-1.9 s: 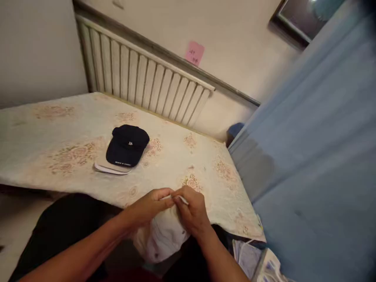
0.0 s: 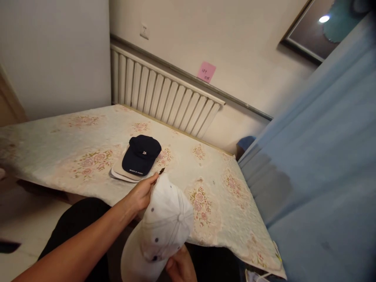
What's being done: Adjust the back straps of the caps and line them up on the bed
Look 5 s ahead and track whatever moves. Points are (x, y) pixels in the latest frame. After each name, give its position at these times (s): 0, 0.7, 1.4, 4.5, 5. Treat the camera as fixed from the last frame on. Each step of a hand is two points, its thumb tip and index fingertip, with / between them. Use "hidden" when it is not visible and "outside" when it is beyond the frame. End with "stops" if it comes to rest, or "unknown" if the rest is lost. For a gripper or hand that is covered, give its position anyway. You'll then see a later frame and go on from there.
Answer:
white baseball cap with dark logo: (162, 230) (173, 152) (142, 152) stops
left hand: (163, 176)/(170, 179) (146, 188)/(152, 192) (149, 185)/(151, 187) (171, 181)/(167, 190) (171, 181)/(168, 191)
right hand: (173, 245)/(171, 229) (178, 165)/(180, 161) (148, 158)/(148, 158) unknown

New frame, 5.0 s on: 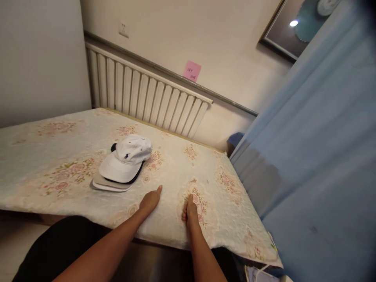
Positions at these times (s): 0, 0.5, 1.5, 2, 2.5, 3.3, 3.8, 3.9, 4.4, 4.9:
white baseball cap with dark logo: (128, 157) (128, 157) (127, 158) (121, 152) (155, 174) (153, 204) (158, 199) (157, 199) (158, 198) (161, 197)
left hand: (162, 185)/(160, 197) (161, 189)/(159, 201) (146, 179)/(149, 186) unknown

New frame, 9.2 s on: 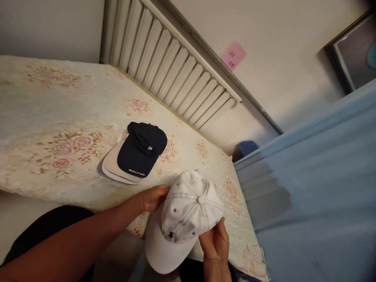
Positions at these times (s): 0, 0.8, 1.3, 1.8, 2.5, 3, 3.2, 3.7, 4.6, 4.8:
white baseball cap with dark logo: (182, 219) (198, 186) (185, 197) (185, 196) (186, 197) (185, 197) (185, 196) stops
left hand: (177, 192)/(182, 195) (171, 175)/(174, 174) (176, 194)/(174, 194) (175, 198)/(177, 198) (179, 202)/(178, 203) (178, 205)/(180, 202) (179, 203)/(181, 201) (180, 201)/(178, 202) (176, 182)/(178, 182) (176, 181)/(177, 182)
right hand: (222, 214)/(213, 204) (219, 178)/(220, 178) (198, 210)/(196, 208) (185, 205)/(181, 200) (181, 202)/(183, 206) (181, 199)/(182, 205) (181, 198)/(181, 202) (182, 197)/(183, 205) (197, 191)/(193, 194) (192, 196)/(190, 199)

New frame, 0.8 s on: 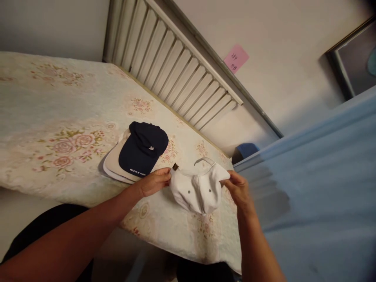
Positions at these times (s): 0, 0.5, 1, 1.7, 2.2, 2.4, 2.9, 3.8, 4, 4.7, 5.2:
white baseball cap with dark logo: (199, 187) (185, 198) (185, 197) (186, 198) (186, 197) stops
left hand: (172, 175)/(175, 174) (176, 195)/(175, 195) (175, 198)/(177, 199) (179, 203)/(178, 203) (178, 205)/(180, 203) (179, 204)/(181, 201) (180, 202)/(178, 202) (177, 183)/(178, 183) (177, 182)/(178, 182) (178, 186)/(180, 186) (176, 187)/(178, 183)
right hand: (220, 179)/(221, 180) (198, 212)/(196, 209) (185, 206)/(181, 201) (181, 202)/(183, 207) (181, 200)/(183, 206) (181, 198)/(181, 203) (183, 197)/(183, 206) (198, 192)/(194, 195) (193, 197)/(190, 200) (202, 194)/(200, 200) (191, 196)/(188, 198)

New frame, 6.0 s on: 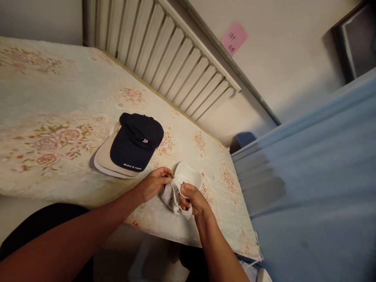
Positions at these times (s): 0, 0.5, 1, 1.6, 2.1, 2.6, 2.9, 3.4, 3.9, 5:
right hand: (182, 188)/(180, 193) (181, 188)/(178, 193) (180, 188)/(177, 193) (176, 185)/(176, 190) (175, 183)/(175, 187) (175, 189)/(177, 186) (176, 185)/(180, 184) (179, 191)/(178, 184) (182, 182)/(180, 179) (195, 197)/(194, 191)

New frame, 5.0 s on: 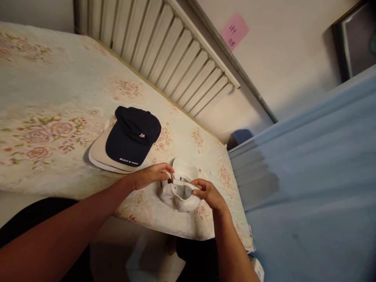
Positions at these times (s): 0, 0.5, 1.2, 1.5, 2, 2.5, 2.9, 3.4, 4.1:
left hand: (170, 176)/(174, 174) (171, 176)/(171, 181) (172, 182)/(170, 184) (170, 183)/(171, 185) (170, 185)/(167, 186) (169, 187)/(168, 188) (168, 188)/(168, 188) (168, 189)/(166, 189) (167, 192)/(168, 191)
right hand: (192, 192)/(191, 186) (191, 192)/(190, 188) (192, 192)/(192, 189) (186, 193)/(185, 186) (169, 190)/(169, 184) (177, 191)/(179, 189) (179, 191)/(181, 190) (180, 193)/(181, 192) (180, 196)/(182, 194)

